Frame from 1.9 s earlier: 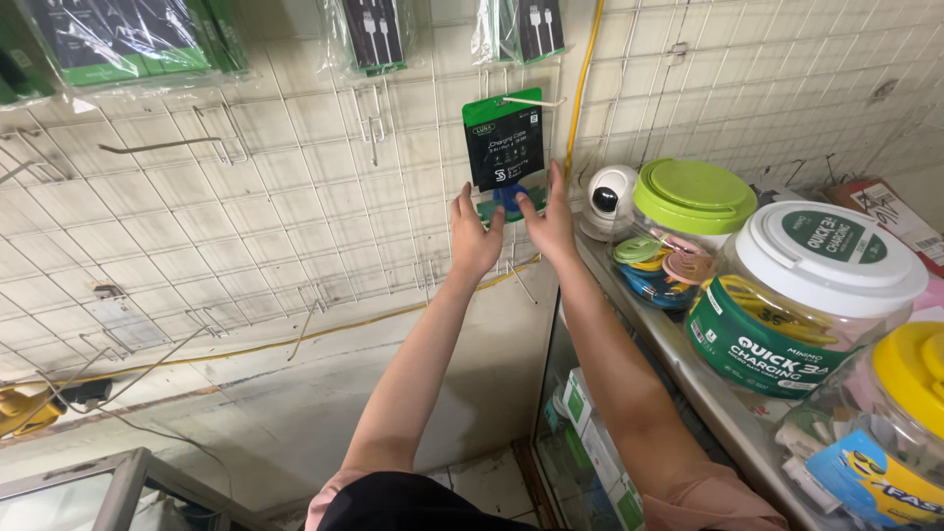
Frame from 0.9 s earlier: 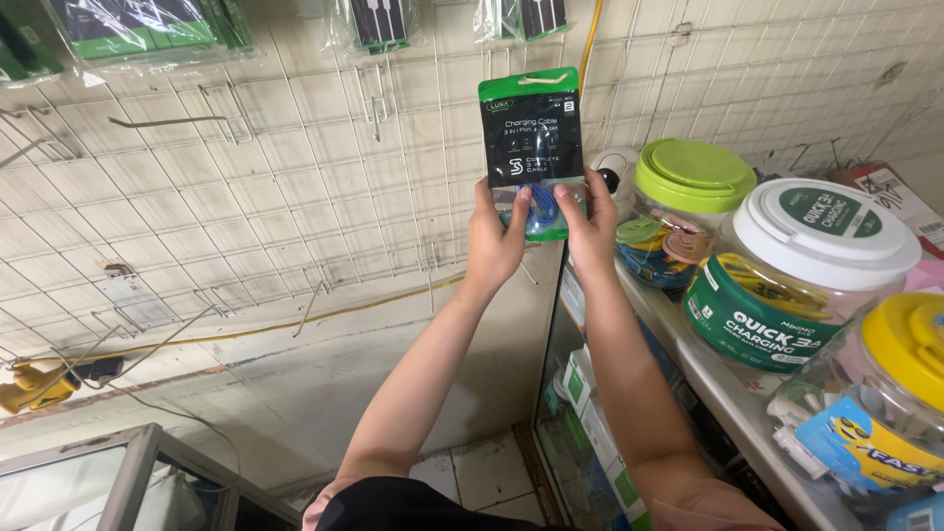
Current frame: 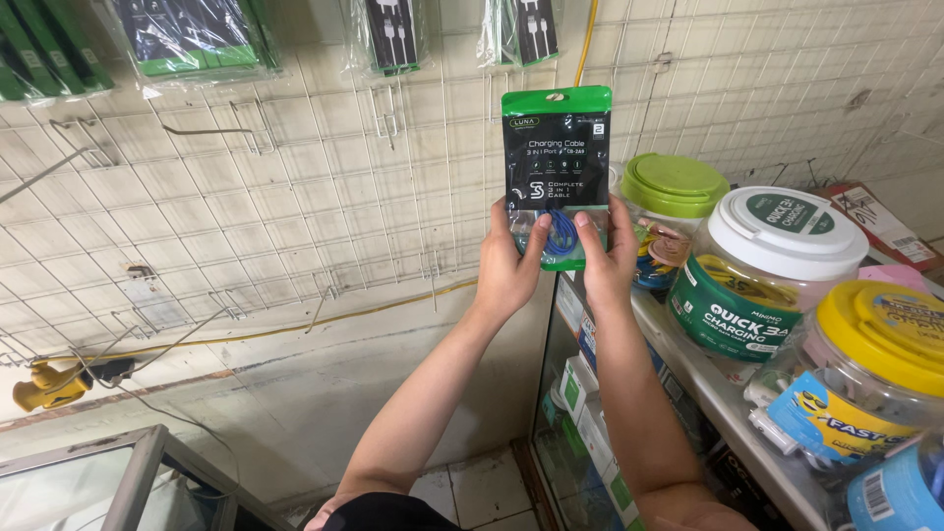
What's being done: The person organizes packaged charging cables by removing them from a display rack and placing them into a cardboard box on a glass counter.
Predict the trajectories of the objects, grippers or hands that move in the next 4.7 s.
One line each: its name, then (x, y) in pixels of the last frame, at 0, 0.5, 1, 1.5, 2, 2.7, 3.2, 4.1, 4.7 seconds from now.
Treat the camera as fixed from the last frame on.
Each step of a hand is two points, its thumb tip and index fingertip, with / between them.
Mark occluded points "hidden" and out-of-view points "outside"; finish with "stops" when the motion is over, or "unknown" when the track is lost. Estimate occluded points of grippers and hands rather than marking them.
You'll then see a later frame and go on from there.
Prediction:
green and black charging cable pouches: (558, 174) (522, 187) (153, 355) outside outside outside outside stops
left hand: (544, 218)/(518, 195) (514, 256)/(486, 227) (139, 410)/(98, 402) outside outside outside outside outside outside
right hand: (579, 216)/(591, 190) (551, 237)/(567, 206) (228, 352)/(236, 327) outside outside outside outside outside outside

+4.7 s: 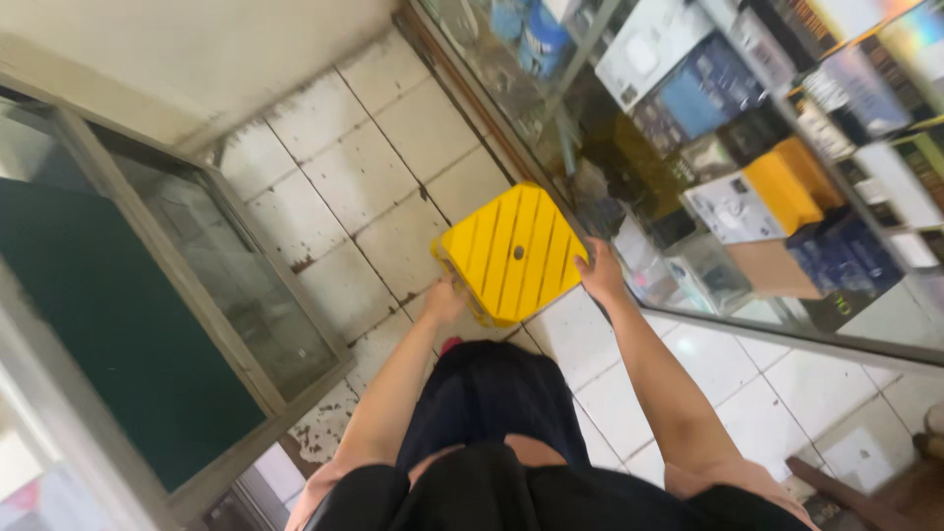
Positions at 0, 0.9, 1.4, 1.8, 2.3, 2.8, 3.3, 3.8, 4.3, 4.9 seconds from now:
yellow plastic step stool: (515, 254) (448, 226) (417, 205) (423, 202) (395, 260) stops
left hand: (471, 281)/(459, 267) (422, 257)/(392, 239) (387, 233)/(355, 216) (393, 239)/(360, 222) (349, 204)/(319, 176) (248, 154)/(191, 95) outside unknown
right hand: (571, 251)/(586, 229) (487, 237)/(498, 214) (457, 207)/(482, 187) (454, 200)/(484, 182) (447, 163)/(461, 121) (413, 46)/outside outside unknown

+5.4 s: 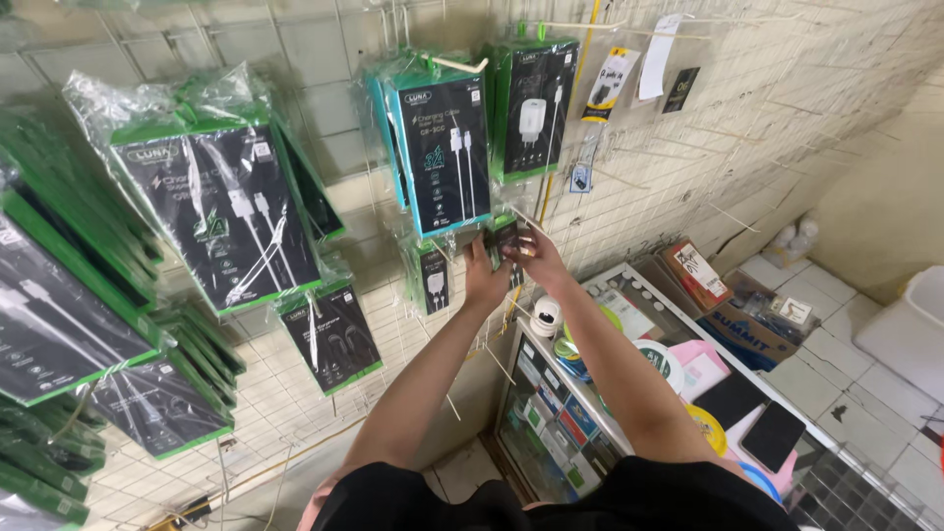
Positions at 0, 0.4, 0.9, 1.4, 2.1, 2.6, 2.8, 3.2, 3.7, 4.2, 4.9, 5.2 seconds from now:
plastic-wrapped green charger boxes: (504, 251) (518, 268) (543, 303) (562, 313) (335, 415) outside outside outside outside outside outside outside
left hand: (509, 260)/(478, 226) (508, 243)/(478, 228) (537, 268)/(489, 227) (552, 283)/(524, 256) (374, 427)/(323, 377) outside outside outside outside outside outside outside
right hand: (502, 248)/(512, 214) (513, 249)/(515, 218) (535, 275)/(548, 226) (556, 286)/(557, 259) (378, 413)/(359, 354) outside outside outside outside outside outside outside

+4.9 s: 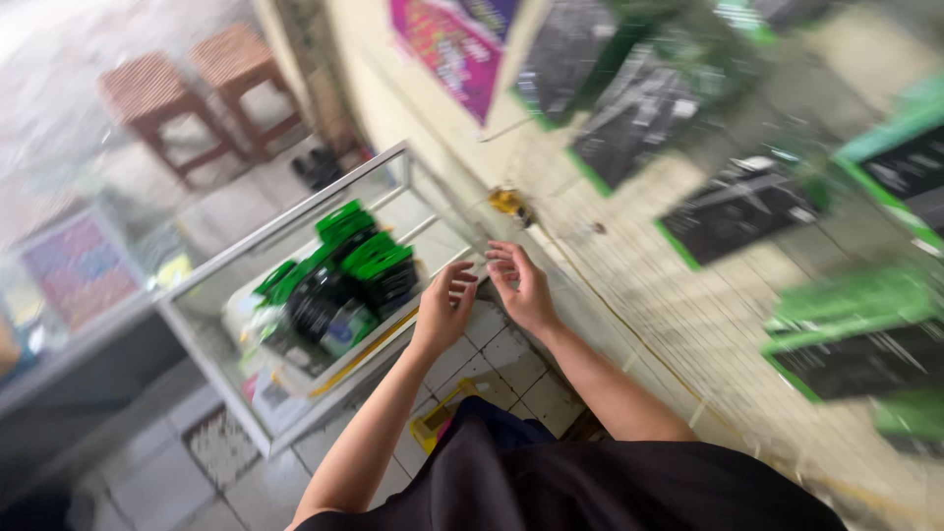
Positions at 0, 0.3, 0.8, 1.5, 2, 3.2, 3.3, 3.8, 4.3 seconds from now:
single plastic-wrapped green charger box: outside outside outside outside outside outside outside outside (624, 355)
left hand: (472, 289)/(470, 267) (579, 320)/(590, 298) (876, 447)/(908, 442) outside outside outside outside outside (642, 375)/(637, 320)
right hand: (494, 267)/(495, 244) (589, 320)/(594, 294) (912, 465)/outside outside outside outside outside outside (641, 373)/(659, 335)

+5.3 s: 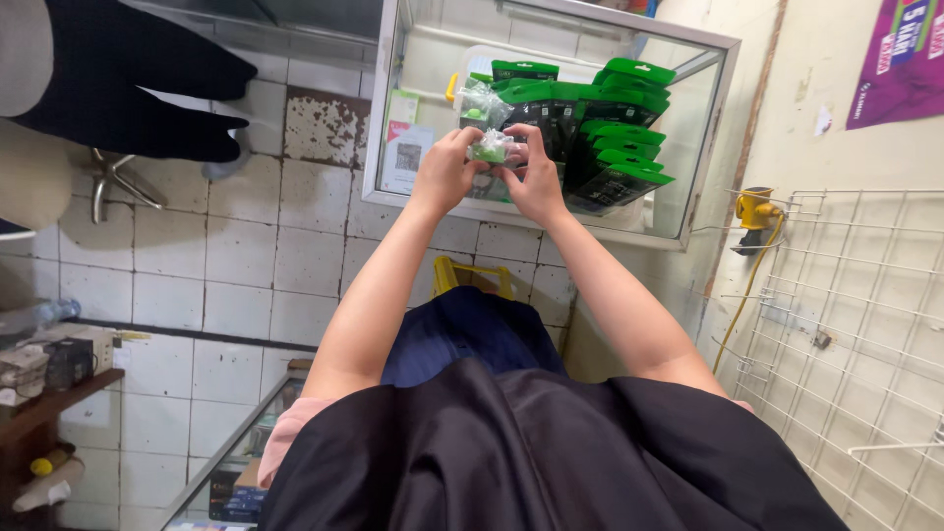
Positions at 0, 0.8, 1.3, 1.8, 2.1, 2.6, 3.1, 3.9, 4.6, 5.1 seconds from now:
left hand: (482, 165)/(480, 138) (585, 160)/(586, 121) (780, 373)/(813, 359) outside outside outside outside outside outside outside
right hand: (494, 171)/(508, 134) (601, 171)/(648, 126) (799, 384)/(858, 373) outside outside outside outside outside outside outside

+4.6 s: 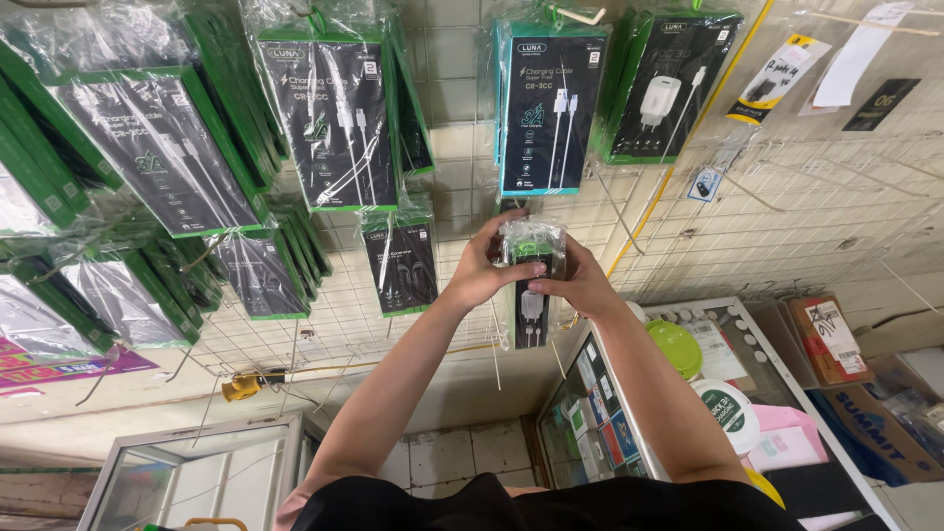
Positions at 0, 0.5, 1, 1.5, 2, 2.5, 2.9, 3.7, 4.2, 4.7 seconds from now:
plastic-wrapped green charger boxes: (531, 289) (531, 291) (522, 311) (384, 366) outside outside outside outside outside hidden
left hand: (539, 270)/(523, 212) (537, 279)/(518, 214) (530, 313)/(495, 226) (378, 363)/(338, 316) outside outside outside outside (172, 462)/(143, 454) (371, 321)/(359, 299)
right hand: (534, 288)/(536, 234) (536, 293)/(535, 241) (527, 320)/(522, 267) (382, 381)/(363, 325) outside outside outside outside (209, 446)/(199, 401) (391, 317)/(392, 278)

